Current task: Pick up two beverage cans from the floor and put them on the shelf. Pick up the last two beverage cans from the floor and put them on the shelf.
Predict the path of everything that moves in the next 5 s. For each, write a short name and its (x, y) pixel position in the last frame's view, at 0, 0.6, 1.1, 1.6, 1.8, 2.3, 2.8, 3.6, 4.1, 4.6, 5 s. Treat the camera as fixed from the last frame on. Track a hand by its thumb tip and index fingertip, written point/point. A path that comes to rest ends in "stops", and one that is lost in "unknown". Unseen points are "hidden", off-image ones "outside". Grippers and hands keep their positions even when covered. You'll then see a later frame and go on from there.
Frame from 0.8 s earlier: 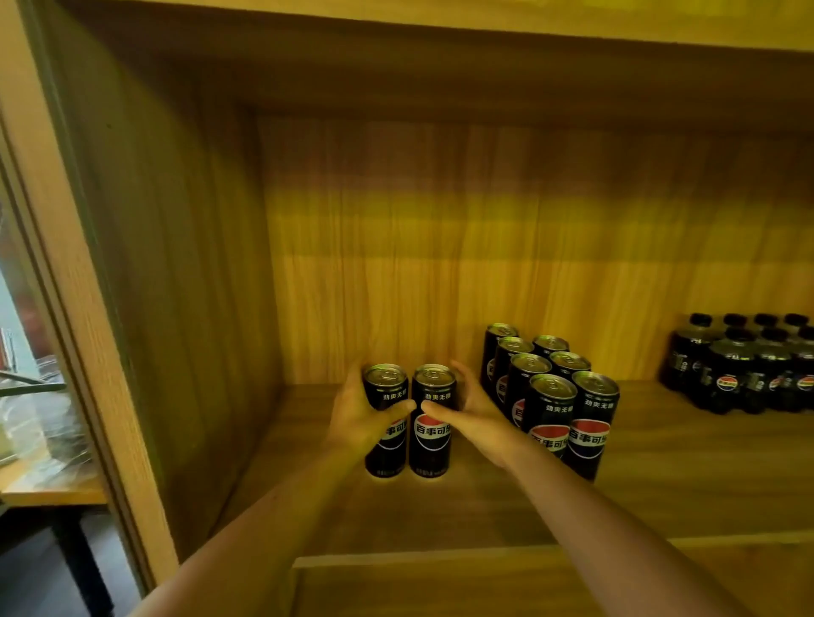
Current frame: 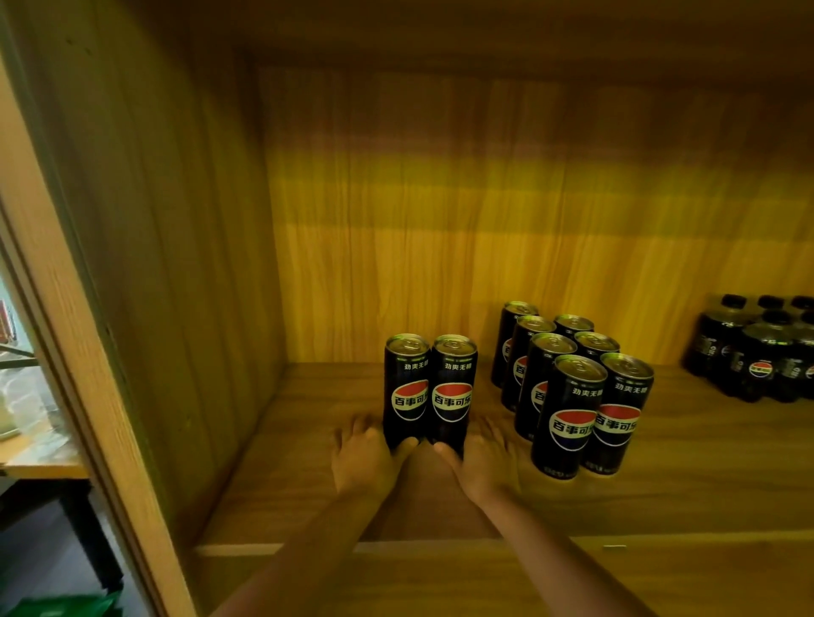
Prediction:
black Pepsi can: (406, 392) (407, 362) stops
black Pepsi can: (450, 393) (451, 362) stops
black Pepsi can: hidden hidden hidden outside outside outside outside hidden outside (418, 467) (410, 434)
black Pepsi can: hidden hidden hidden outside outside outside outside outside outside (480, 456) (466, 432)
left hand: (412, 432)/(381, 411) (394, 456)/(344, 388) outside/(234, 546) outside outside outside outside outside outside/(407, 536) (449, 441)/(404, 363) (442, 423)/(408, 354)
right hand: (435, 435)/(466, 409) (446, 457)/(480, 388) outside/(382, 536) outside outside outside outside outside outside/(482, 585) (453, 436)/(468, 372) (448, 417)/(471, 351)

